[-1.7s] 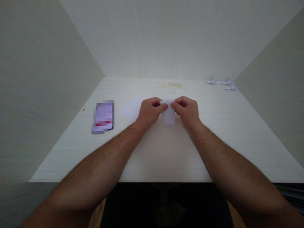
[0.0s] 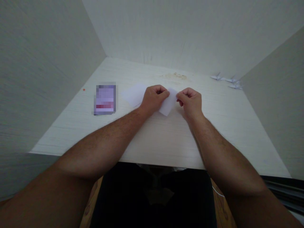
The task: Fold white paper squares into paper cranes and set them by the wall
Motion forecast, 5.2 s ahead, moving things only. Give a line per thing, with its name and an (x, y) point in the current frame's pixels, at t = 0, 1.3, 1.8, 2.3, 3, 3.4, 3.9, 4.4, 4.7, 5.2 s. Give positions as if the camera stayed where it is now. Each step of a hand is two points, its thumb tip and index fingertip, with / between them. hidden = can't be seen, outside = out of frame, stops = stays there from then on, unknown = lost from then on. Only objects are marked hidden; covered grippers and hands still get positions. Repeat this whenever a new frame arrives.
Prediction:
folded white paper: (169, 103) (169, 108) (174, 103) (176, 99) (174, 101) (174, 105) (173, 101) (170, 100) (170, 100) (170, 104)
left hand: (169, 93)/(167, 96) (172, 97)/(169, 102) (171, 98)/(168, 100) (169, 96)/(167, 99) (170, 96)/(168, 100) (172, 98)/(170, 102) (167, 92)/(166, 97) (146, 88)/(135, 75) (151, 79)/(148, 73) (169, 96)/(168, 99)
right hand: (177, 95)/(179, 97) (174, 96)/(175, 99) (180, 93)/(181, 96) (186, 90)/(187, 94) (179, 93)/(181, 95) (174, 97)/(176, 99) (178, 94)/(179, 96) (179, 94)/(180, 96) (178, 94)/(179, 96) (172, 96)/(175, 99)

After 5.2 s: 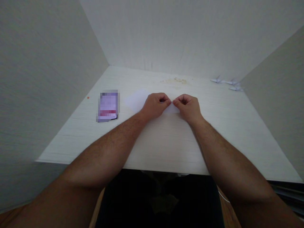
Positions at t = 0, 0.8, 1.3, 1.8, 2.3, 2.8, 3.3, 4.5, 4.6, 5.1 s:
folded white paper: (171, 108) (171, 103) (173, 103) (172, 106) (166, 104) (169, 104) (171, 107) stops
left hand: (170, 101)/(169, 104) (166, 98)/(164, 101) (168, 98)/(165, 100) (169, 98)/(166, 99) (167, 96)/(167, 97) (169, 98)/(168, 100) (170, 102)/(170, 104) stops
right hand: (173, 101)/(176, 104) (178, 98)/(179, 101) (179, 96)/(183, 100) (173, 109)/(172, 101) (171, 106)/(171, 106) (173, 103)/(175, 104) stops

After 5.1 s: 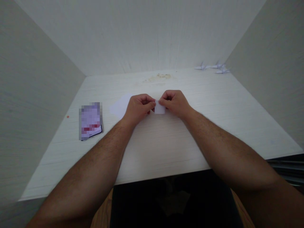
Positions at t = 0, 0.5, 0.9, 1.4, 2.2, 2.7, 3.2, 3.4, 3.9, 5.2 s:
folded white paper: (160, 108) (159, 108) (155, 107) (157, 105) (155, 102) (155, 101) (154, 101) (155, 101) (156, 105) (152, 102)
left hand: (156, 104)/(156, 104) (155, 104)/(155, 104) (151, 101)/(151, 103) (153, 100)/(153, 102) (150, 98)/(150, 101) (150, 97)/(150, 99) (148, 96)/(149, 98) (148, 97)/(149, 99) (155, 99)/(154, 99) (150, 96)/(149, 99)
right hand: (160, 101)/(163, 104) (159, 101)/(163, 104) (156, 101)/(162, 105) (154, 102)/(158, 98) (158, 97)/(162, 100) (157, 96)/(160, 100) (155, 97)/(161, 104) (157, 98)/(163, 105) (156, 100)/(163, 106) (157, 103)/(160, 107)

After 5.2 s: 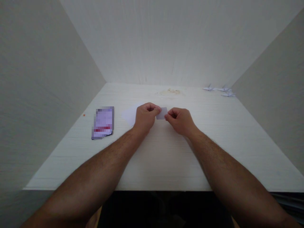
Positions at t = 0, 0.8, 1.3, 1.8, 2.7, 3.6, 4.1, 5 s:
folded white paper: (162, 113) (167, 116) (166, 119) (167, 117) (167, 120) (166, 116) (167, 121) (168, 118)
left hand: (161, 109)/(160, 111) (166, 112)/(163, 113) (166, 112)/(162, 115) (163, 112)/(163, 113) (165, 114)/(165, 116) (162, 111)/(161, 112) (166, 114)/(166, 116) (165, 112)/(163, 114)
right hand: (166, 116)/(168, 119) (171, 112)/(172, 115) (171, 115)/(172, 118) (171, 114)/(173, 116) (168, 115)/(171, 119) (171, 113)/(172, 116) stops

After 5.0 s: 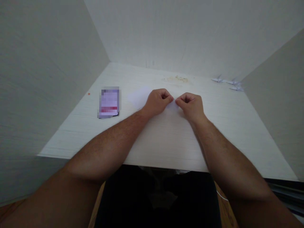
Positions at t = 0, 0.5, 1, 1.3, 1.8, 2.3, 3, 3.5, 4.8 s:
left hand: (171, 98)/(170, 101) (173, 100)/(171, 103) (172, 98)/(169, 101) (171, 96)/(172, 97) (173, 95)/(175, 95) (172, 96)/(174, 95) (172, 96)/(172, 95) (171, 96)/(174, 93) (170, 99)/(170, 102)
right hand: (176, 101)/(178, 104) (175, 100)/(177, 103) (176, 100)/(178, 103) (178, 97)/(180, 100) (177, 96)/(180, 100) (178, 96)/(181, 98) (179, 95)/(182, 97) (179, 96)/(181, 97) (178, 100)/(177, 101)

